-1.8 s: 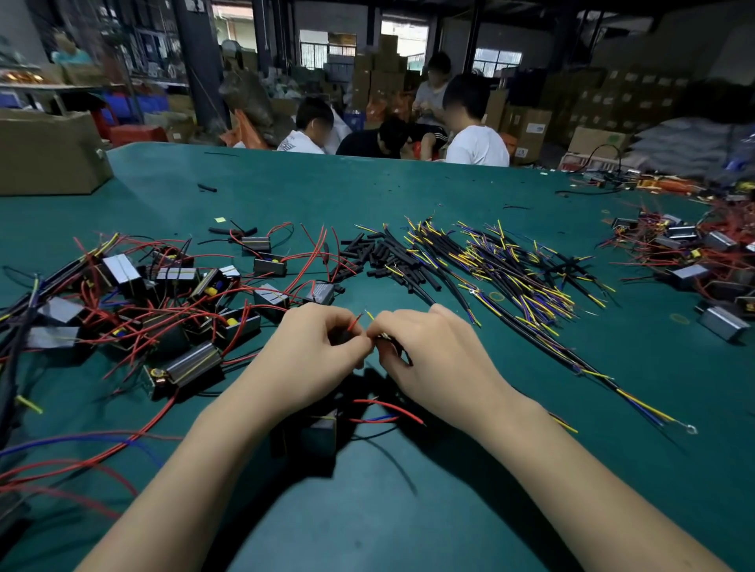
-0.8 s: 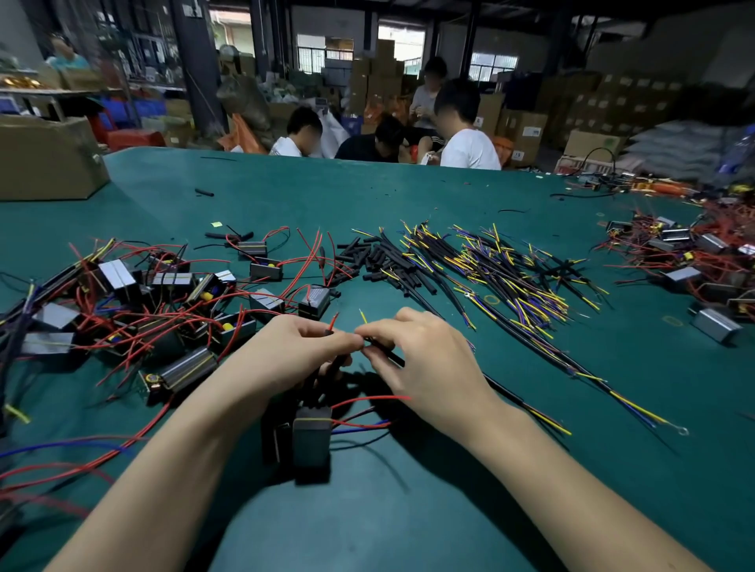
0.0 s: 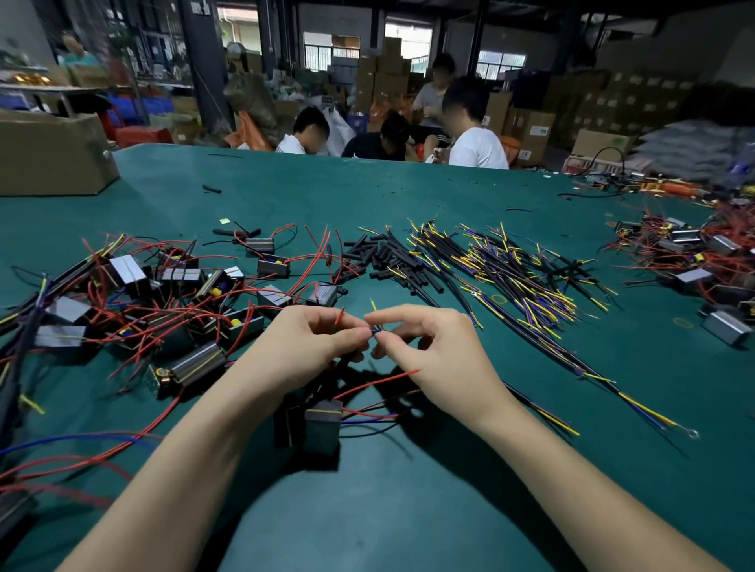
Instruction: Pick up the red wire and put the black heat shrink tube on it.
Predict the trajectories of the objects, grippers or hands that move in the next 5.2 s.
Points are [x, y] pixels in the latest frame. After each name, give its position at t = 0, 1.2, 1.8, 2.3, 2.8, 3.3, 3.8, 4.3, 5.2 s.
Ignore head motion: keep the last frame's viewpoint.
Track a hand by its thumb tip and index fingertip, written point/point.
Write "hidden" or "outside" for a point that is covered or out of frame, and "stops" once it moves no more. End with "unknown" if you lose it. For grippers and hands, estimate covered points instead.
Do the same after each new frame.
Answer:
pair of metal modules with red and blue leads: [316, 425] [316, 433] [314, 439] [312, 438] [321, 439] [334, 428] [334, 431] [333, 432] [312, 446]
black sleeved cable with yellow and blue wires: [478, 375] [452, 377] [452, 379] [452, 376] [482, 347] [477, 357] [477, 362] [478, 361] [464, 346]
left hand: [371, 331]/[374, 334] [377, 329]/[388, 331] [382, 328]/[398, 318] [378, 323]/[385, 333] [389, 328]/[386, 340] [384, 325]/[380, 317] [383, 336]/[384, 341] [387, 329]/[389, 342] [382, 337]/[373, 352]
right hand: [378, 335]/[363, 322] [388, 324]/[380, 339] [386, 326]/[391, 337] [389, 329]/[396, 328] [389, 335]/[391, 323] [393, 333]/[398, 340] [395, 342]/[401, 347] [395, 333]/[395, 340] [388, 340]/[382, 346]

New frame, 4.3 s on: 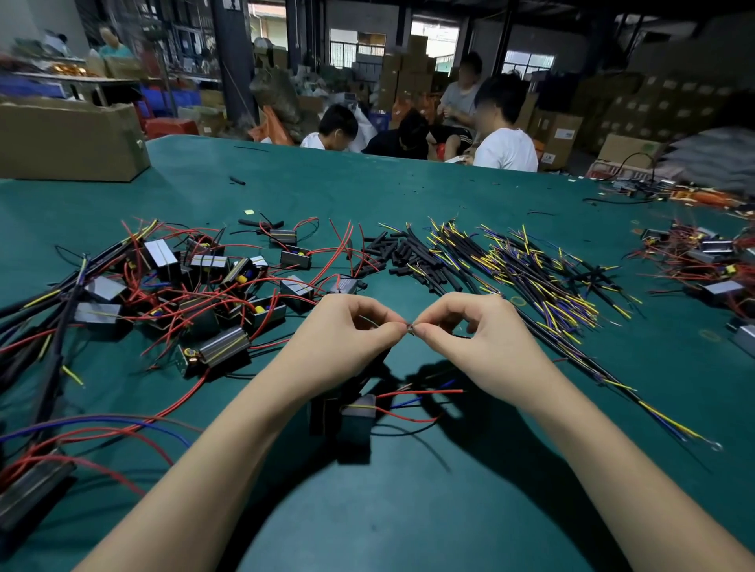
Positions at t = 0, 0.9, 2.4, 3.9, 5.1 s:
pair of metal modules with red and blue leads: [349, 419] [329, 431] [345, 425] [334, 425] [333, 419]
black sleeved cable with yellow and blue wires: [495, 359] [483, 343] [493, 357] [494, 368] [491, 379]
left hand: [407, 323]/[408, 336] [401, 329]/[392, 345] [404, 332]/[409, 330] [408, 329]/[404, 332] [389, 326]/[392, 340]
right hand: [414, 327]/[414, 334] [407, 333]/[401, 338] [411, 333]/[412, 338] [402, 339]/[404, 340] [399, 335]/[411, 342]

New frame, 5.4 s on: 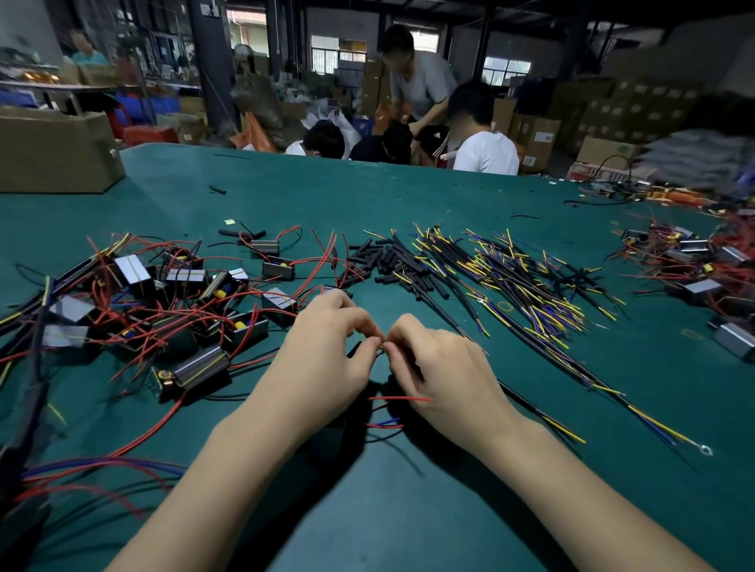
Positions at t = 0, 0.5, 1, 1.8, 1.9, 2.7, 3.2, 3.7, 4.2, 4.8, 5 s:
pair of metal modules with red and blue leads: [324, 441] [327, 435] [327, 445] [330, 446] [328, 447] [318, 440] [321, 430] [322, 442] [317, 429] [312, 425] [311, 426]
black sleeved cable with yellow and blue wires: [486, 380] [488, 379] [486, 386] [486, 384] [487, 380] [486, 383] [482, 380] [480, 385] [484, 368] [470, 328] [470, 312]
left hand: [379, 333]/[382, 337] [378, 338]/[378, 350] [377, 340]/[378, 342] [382, 339]/[380, 343] [380, 337]/[377, 341] [381, 340]/[370, 359] [372, 348]/[364, 353] [383, 344]/[379, 350] [369, 364]/[360, 356] [371, 348]/[382, 343] [376, 351]/[390, 337]
right hand: [385, 343]/[396, 349] [389, 351]/[396, 357] [377, 353]/[376, 364] [384, 353]/[391, 358] [382, 357]/[391, 359] [396, 354]/[400, 358] [392, 343]/[393, 351] [390, 348]/[392, 355] [397, 354]/[393, 352] [403, 335]/[393, 338] [406, 329]/[398, 335]

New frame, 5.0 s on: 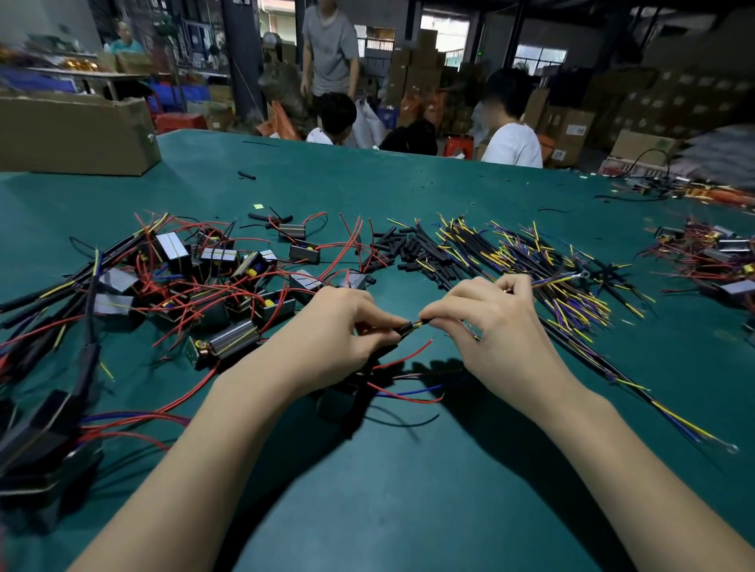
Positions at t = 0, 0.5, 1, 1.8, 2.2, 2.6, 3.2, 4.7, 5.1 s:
pair of metal modules with red and blue leads: [336, 401] [340, 400] [340, 401] [342, 397] [352, 401] [347, 400] hidden outside outside
black sleeved cable with yellow and blue wires: [495, 300] [504, 289] [503, 293] [498, 314] [491, 323] [495, 324] [488, 326] [40, 262] [50, 305]
left hand: [400, 333]/[415, 321] [399, 335]/[408, 334] [407, 329]/[413, 330] [402, 313]/[390, 315] [404, 344]/[390, 334] [433, 336]/[414, 342] [452, 335]/[399, 314] unknown
right hand: [431, 314]/[423, 319] [440, 313]/[430, 321] [432, 315]/[425, 324] [429, 317]/[427, 326] [431, 315]/[427, 324] [432, 320]/[432, 331] [428, 324]/[426, 332] outside [11, 332]/[4, 340]

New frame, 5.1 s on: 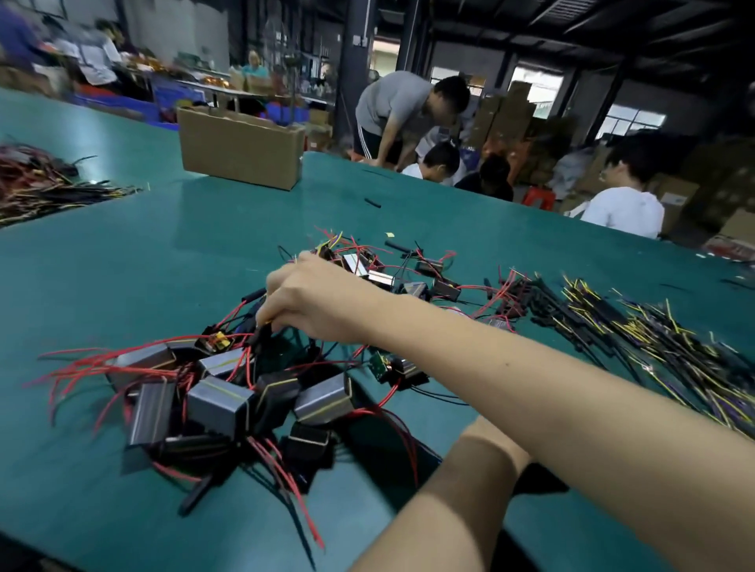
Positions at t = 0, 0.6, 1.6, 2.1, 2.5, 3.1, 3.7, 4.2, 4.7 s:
small metal module with red and black leads: [461, 321] [461, 321] [542, 253] [618, 252] [647, 289] [601, 347] [583, 355] [568, 355] [563, 355]
right hand: [261, 318]/[246, 322] [535, 234]/[527, 231] [587, 216]/[585, 229] [686, 244]/[677, 251] [729, 281]/[720, 290] [662, 334]/[660, 344] [526, 342]/[558, 347] [569, 286]/[562, 307] [561, 288]/[552, 307]

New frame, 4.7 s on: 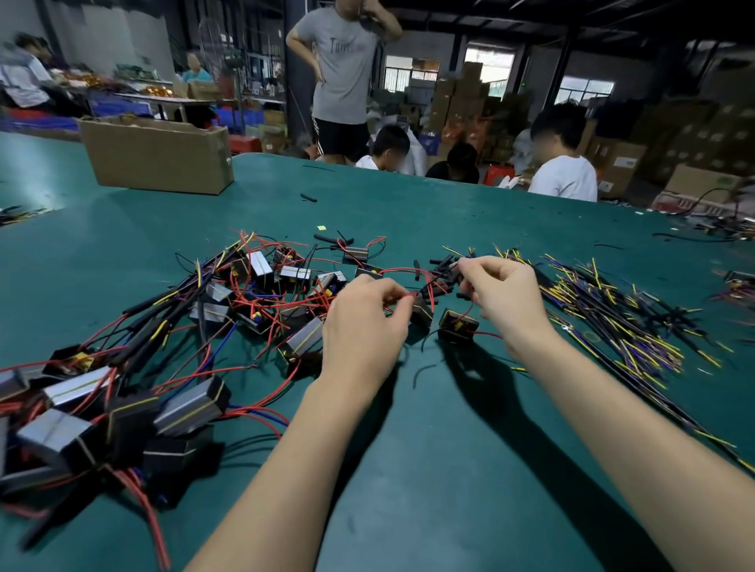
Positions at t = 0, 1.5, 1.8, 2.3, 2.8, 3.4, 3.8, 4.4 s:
small metal module with red and black leads: [458, 327] [463, 361] [477, 350] [473, 347] [460, 376] [429, 371] [422, 354] [418, 344]
small metal module with red and black leads: [419, 314] [434, 331] [440, 325] [410, 326] [415, 334] [407, 325] [403, 325] [392, 321]
small dark module with yellow stripe: [369, 272] hidden [434, 285] [414, 289] [416, 292] [428, 253] [444, 216] [399, 285]
left hand: [407, 291]/[407, 293] [396, 263]/[403, 273] [401, 262]/[410, 278] [380, 256]/[390, 269] [383, 258]/[393, 273] [371, 252]/[387, 264] [364, 243]/[381, 254] [349, 245]/[365, 257]
right hand: [460, 260]/[454, 280] [447, 281]/[446, 293] [466, 266]/[471, 267] [457, 265]/[472, 281] [451, 223]/[433, 236] [426, 252]/[448, 257] [434, 222]/[453, 214] [406, 298]/[407, 312]

